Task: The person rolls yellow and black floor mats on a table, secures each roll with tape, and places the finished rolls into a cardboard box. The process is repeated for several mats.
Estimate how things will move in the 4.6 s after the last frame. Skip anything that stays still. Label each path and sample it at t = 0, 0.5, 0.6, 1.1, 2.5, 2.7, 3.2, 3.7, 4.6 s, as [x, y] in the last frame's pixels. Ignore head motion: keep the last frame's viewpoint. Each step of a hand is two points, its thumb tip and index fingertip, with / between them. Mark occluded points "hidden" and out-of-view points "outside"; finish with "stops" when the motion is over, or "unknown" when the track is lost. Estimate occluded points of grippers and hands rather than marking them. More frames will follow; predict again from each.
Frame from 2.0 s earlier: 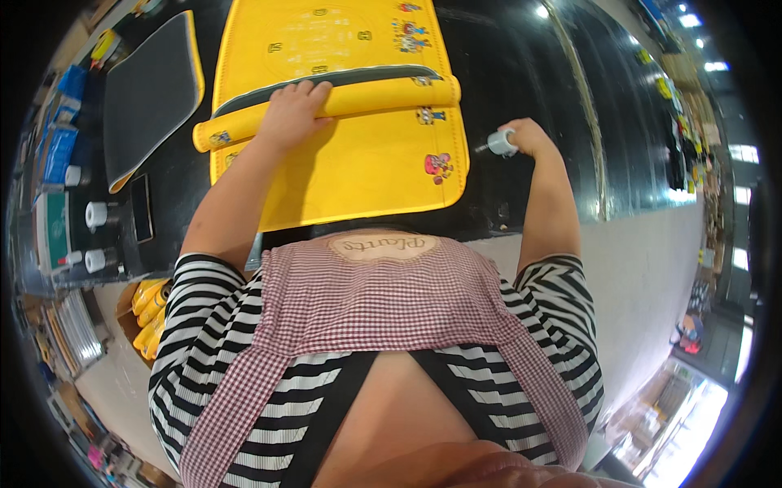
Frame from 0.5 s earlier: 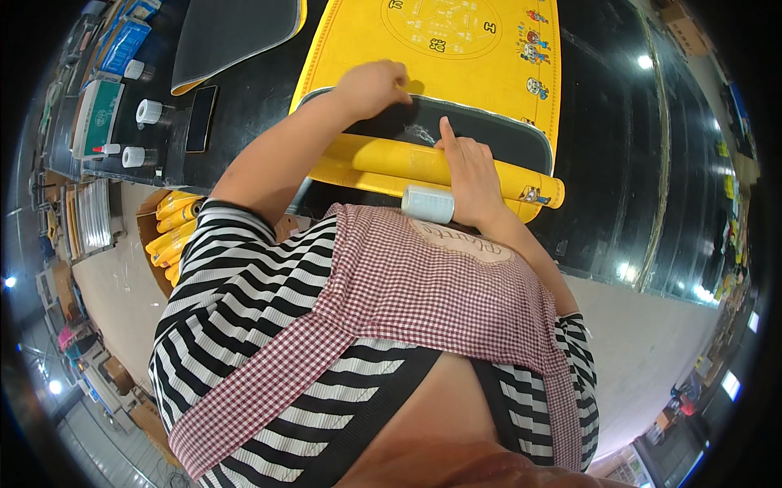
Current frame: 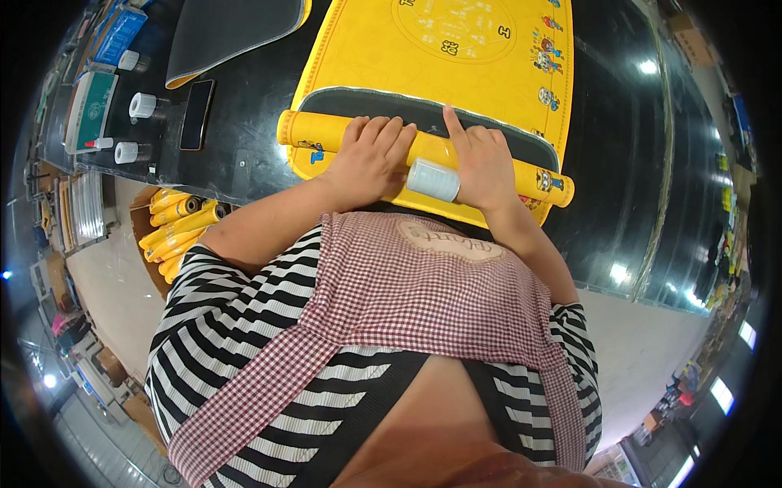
yellow and black cartoon mat: [425, 149] [434, 96] [437, 82] [445, 54] [453, 19] [392, 13] [152, 204] [178, 230] [182, 228]
roll of clear wrapping tape: [433, 181] [447, 116] [459, 61] [475, 39] [443, 107] [558, 148] [602, 192] [606, 201] hidden
left hand: [397, 173]/[411, 125] [416, 104]/[438, 68] [418, 89]/[434, 60] [422, 65]/[436, 35] [441, 36]/[438, 10] [419, 31]/[398, 9] [133, 199]/[113, 230] [233, 193]/[220, 193] [217, 180]/[208, 177]
right hand: [440, 164]/[452, 111] [442, 110]/[451, 77] [450, 64]/[453, 50] [463, 49]/[459, 32] [446, 104]/[439, 83] [564, 150]/[559, 139] [590, 172]/[588, 173] [605, 178]/[605, 179] [585, 122]/[596, 121]

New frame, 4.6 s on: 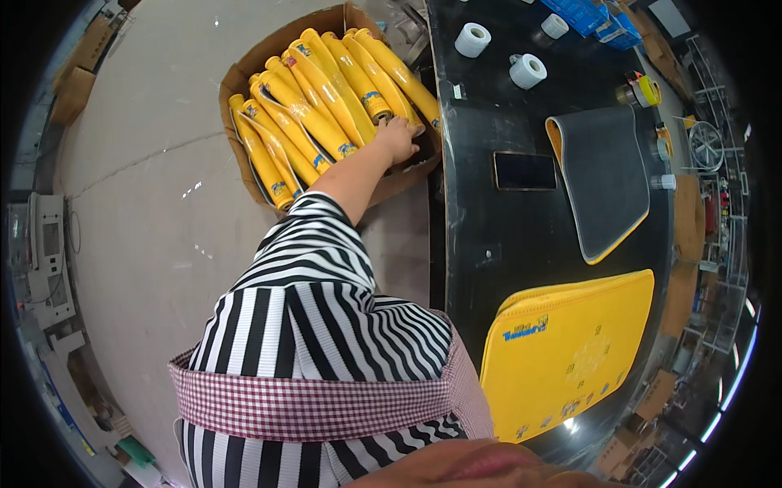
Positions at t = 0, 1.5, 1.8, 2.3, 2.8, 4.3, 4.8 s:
yellow and black cartoon mat: [574, 356] [574, 356] [574, 356] [574, 356] [560, 365] [649, 448] [604, 362]
left hand: [415, 147]/[413, 130] [386, 224]/[399, 226] [386, 305]/[390, 302] [471, 335]/[484, 337] [494, 306]/[508, 292] unknown
right hand: [543, 442]/[543, 444] [449, 243]/[451, 219] [509, 364]/[522, 354] [465, 406]/[485, 406] [471, 412]/[480, 409] unknown

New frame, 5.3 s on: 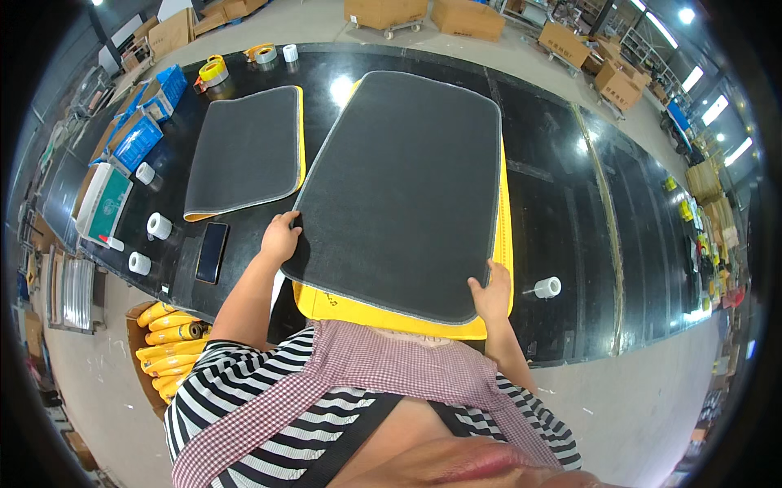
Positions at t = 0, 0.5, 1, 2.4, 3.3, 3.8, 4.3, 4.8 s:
yellow and black cartoon mat: [406, 189] [414, 190] [413, 188] [403, 237] [402, 235] [403, 234] [410, 231] [407, 222]
left hand: [302, 229]/[299, 213] [308, 256]/[306, 250] [301, 270]/[319, 265] [367, 291]/[371, 288] [354, 288]/[356, 283] [348, 284]/[340, 280] [343, 273]/[343, 270] [380, 285]/[367, 243]
right hand: [473, 279]/[492, 260] [497, 279]/[507, 254] [526, 282]/[513, 274] [453, 300]/[449, 296] [461, 301]/[476, 301] [473, 299]/[478, 296] [483, 289]/[477, 280] [454, 283]/[469, 253]

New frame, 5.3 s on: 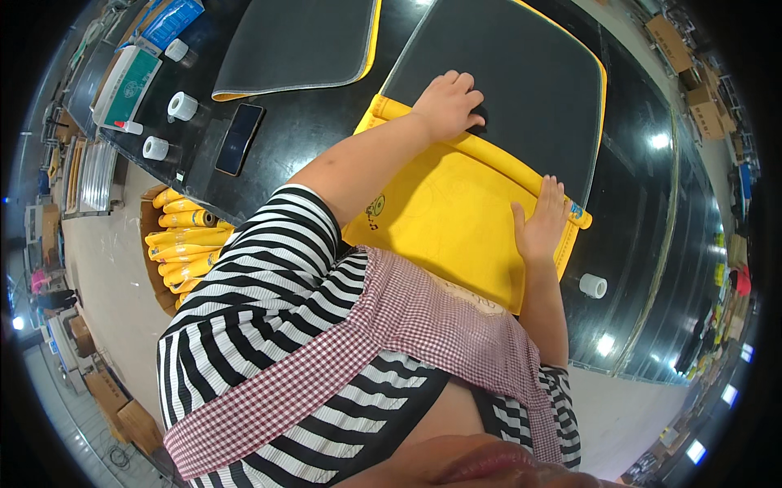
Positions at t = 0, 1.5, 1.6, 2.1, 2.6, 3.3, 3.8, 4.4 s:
yellow and black cartoon mat: [495, 116] [476, 157] [490, 144] [503, 131] [451, 228] [453, 219] [485, 168] [459, 240]
left hand: [477, 123]/[473, 102] [478, 150]/[485, 114] [486, 155]/[496, 124] [480, 149]/[489, 119] [363, 187]/[360, 170] [419, 253]/[443, 230] [484, 162]/[494, 138] [425, 243]/[448, 214]
right hand: [520, 200]/[544, 176] [499, 225]/[521, 195] [508, 202]/[533, 170] [518, 168]/[537, 153] [525, 286]/[545, 267] [538, 276]/[559, 263] [500, 203]/[527, 176] [492, 266]/[509, 239]

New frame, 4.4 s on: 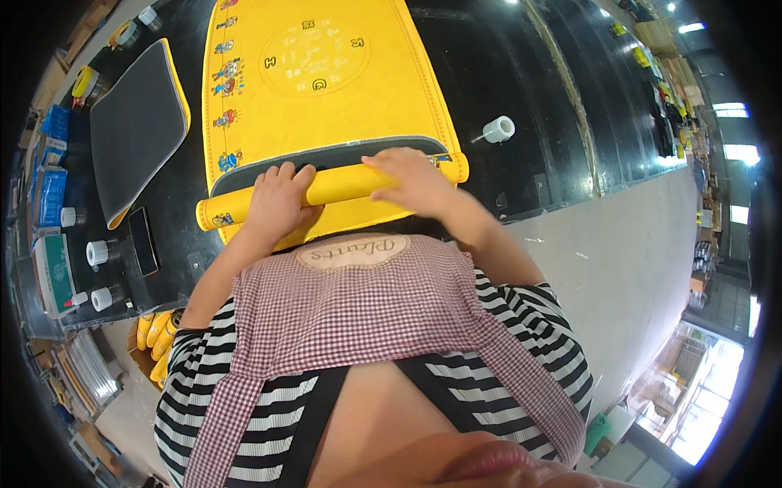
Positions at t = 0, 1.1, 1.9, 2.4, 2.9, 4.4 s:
yellow and black cartoon mat: [336, 183] [303, 199] [314, 195] [302, 156] [298, 99] [274, 59]
roll of clear wrapping tape: [499, 129] [344, 173] [335, 218] [334, 197] [326, 52] [339, 155]
left hand: [313, 207]/[310, 171] [340, 183]/[341, 150] [291, 171]/[288, 153] [310, 171]/[301, 130] [304, 116]/[301, 83] [314, 71]/[299, 58]
right hand: [381, 181]/[381, 150] [339, 166]/[338, 157] [336, 201]/[334, 147] [331, 188]/[321, 161] [326, 59]/[324, 52] [345, 143]/[329, 128]

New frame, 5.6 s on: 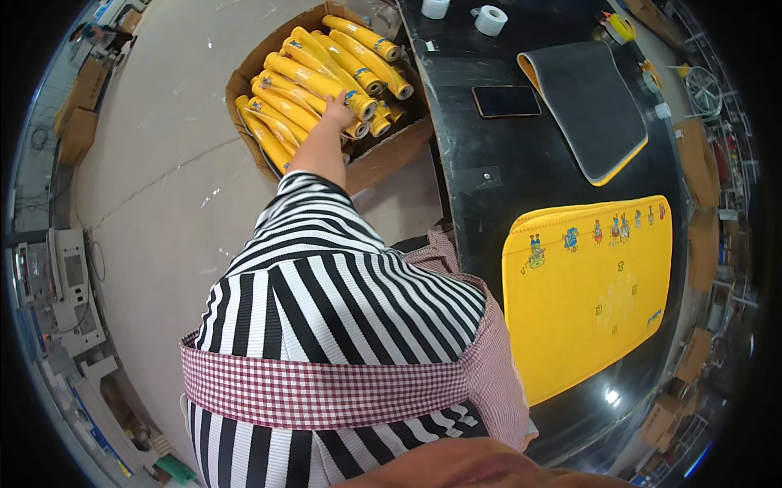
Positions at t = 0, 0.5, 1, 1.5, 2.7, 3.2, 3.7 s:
yellow and black cartoon mat: [320, 83] [342, 100] [342, 100] [342, 100] hidden hidden hidden
yellow and black cartoon mat: [593, 293] [593, 293] [586, 285] [598, 303] [576, 280] [573, 289] [580, 284]
left hand: [357, 111]/[338, 88] [518, 229]/[526, 206] [534, 257]/[541, 256] [526, 319]/[533, 307] [516, 240]/[522, 245] [489, 260]/[492, 256] [553, 281]/[564, 284]
right hand: [541, 423]/[529, 417] [544, 409]/[551, 410] [546, 338]/[552, 333] [606, 268]/[616, 256] [543, 378]/[551, 376] [504, 404]/[514, 390] [536, 358]/[556, 353]

